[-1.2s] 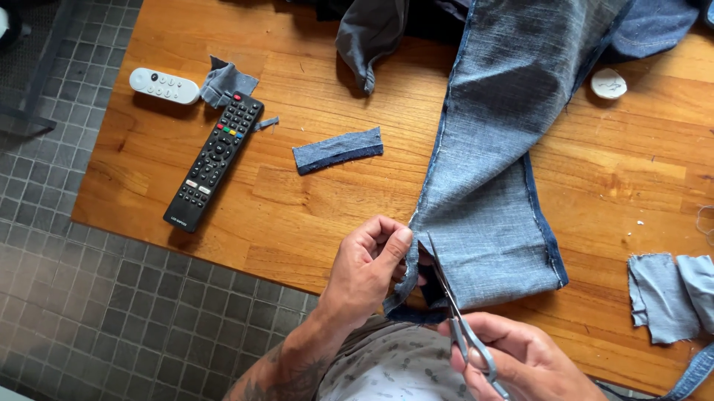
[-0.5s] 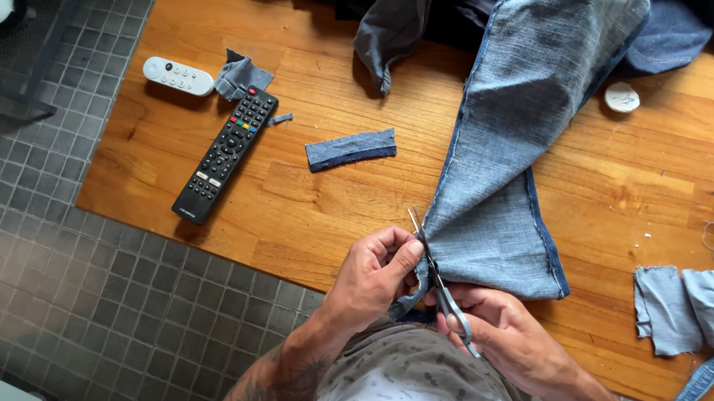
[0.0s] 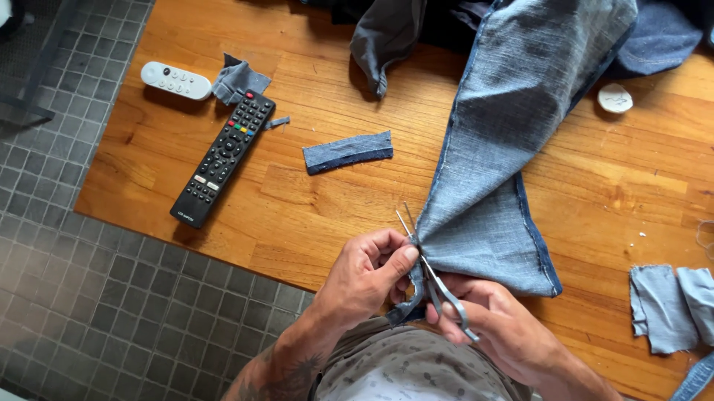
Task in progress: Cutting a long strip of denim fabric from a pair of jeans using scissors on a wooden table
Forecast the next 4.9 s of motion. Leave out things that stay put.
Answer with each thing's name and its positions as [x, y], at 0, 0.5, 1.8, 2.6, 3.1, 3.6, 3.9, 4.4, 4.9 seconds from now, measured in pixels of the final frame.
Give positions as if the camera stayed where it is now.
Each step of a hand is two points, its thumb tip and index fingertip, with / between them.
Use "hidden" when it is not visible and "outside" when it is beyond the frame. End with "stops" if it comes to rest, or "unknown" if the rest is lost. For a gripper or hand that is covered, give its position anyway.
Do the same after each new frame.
grey-handled scissors: [433, 278] [433, 272] [497, 330] [448, 301] [436, 281] [433, 281] [434, 279] [642, 244] [654, 250]
long denim jeans leg panel: [504, 150] [508, 145] [523, 153] [512, 159] [509, 158] [506, 156] [508, 156] [505, 153] [496, 164]
left hand: [416, 252]/[411, 262] [423, 265]/[415, 276] [457, 249]/[471, 204] [432, 224]/[414, 192] [429, 225]/[410, 201] [427, 228]/[384, 220] [428, 230]/[384, 223] [433, 208]/[423, 191] [449, 167]/[451, 159]
right hand: [442, 305]/[427, 318] [440, 303]/[427, 300] [507, 389]/[476, 348] [456, 340]/[425, 309] [438, 320]/[416, 289] [432, 319]/[416, 288] [434, 318]/[418, 288] [646, 288]/[656, 264] [492, 165]/[454, 102]

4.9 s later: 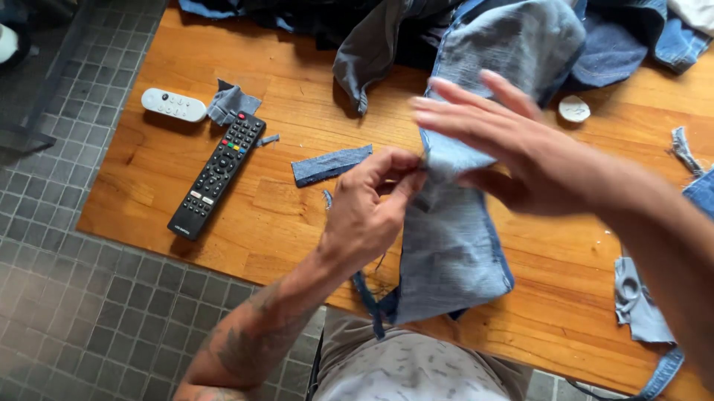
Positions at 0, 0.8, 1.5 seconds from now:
grey-handled scissors: [621, 248] [639, 257] [639, 257]
long denim jeans leg panel: [463, 173] [361, 117] [430, 269]
left hand: [422, 177]/[423, 170] [1, 9]/outside [432, 249]/[454, 241]
right hand: [459, 174]/[420, 120] outside [520, 271]/[525, 257]

